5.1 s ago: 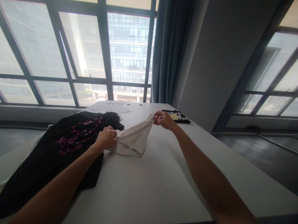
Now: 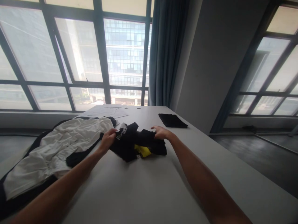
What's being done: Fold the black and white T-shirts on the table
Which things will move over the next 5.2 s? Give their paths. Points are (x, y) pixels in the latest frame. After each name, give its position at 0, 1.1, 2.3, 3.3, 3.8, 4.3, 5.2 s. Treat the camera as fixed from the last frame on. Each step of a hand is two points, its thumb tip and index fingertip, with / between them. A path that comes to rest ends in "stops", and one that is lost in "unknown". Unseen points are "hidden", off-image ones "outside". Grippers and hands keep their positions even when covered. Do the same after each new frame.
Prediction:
black T-shirt with yellow and white print: (137, 143) (120, 146) (100, 172) (86, 145) (82, 138) (79, 134) (79, 134)
left hand: (119, 135)/(119, 134) (127, 110)/(124, 105) (64, 157)/(70, 152) unknown
right hand: (154, 140)/(150, 129) (155, 132)/(154, 127) (140, 154)/(136, 148) (162, 126)/(164, 123) (170, 122)/(169, 122) (161, 126)/(165, 124) (165, 129)/(163, 128)

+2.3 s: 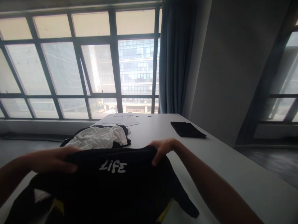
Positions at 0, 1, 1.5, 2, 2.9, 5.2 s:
black T-shirt with yellow and white print: (114, 184) (101, 153) (97, 146) (95, 141) stops
black T-shirt with Nike logo: (188, 129) (188, 129) (188, 124) (184, 128) (183, 129) (157, 164)
right hand: (155, 167)/(149, 160) (175, 135)/(178, 132) (184, 131)/(183, 132) (175, 136)/(179, 133) (179, 139)/(177, 138) unknown

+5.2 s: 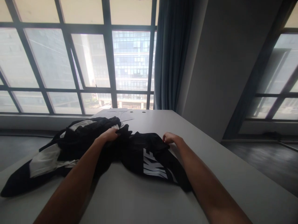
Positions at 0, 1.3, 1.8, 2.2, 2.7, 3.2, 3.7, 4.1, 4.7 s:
black T-shirt with Nike logo: (144, 156) (104, 159) (88, 149) (88, 151) (81, 148) (141, 154) (155, 162) (154, 182) (154, 170)

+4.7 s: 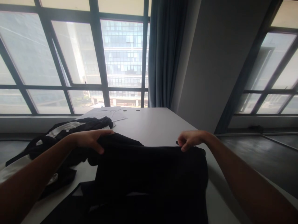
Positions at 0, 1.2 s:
black T-shirt with Nike logo: (149, 180) (148, 152)
left hand: (106, 150)/(115, 137) (128, 149)/(126, 142)
right hand: (182, 150)/(181, 147) (170, 144)/(172, 137)

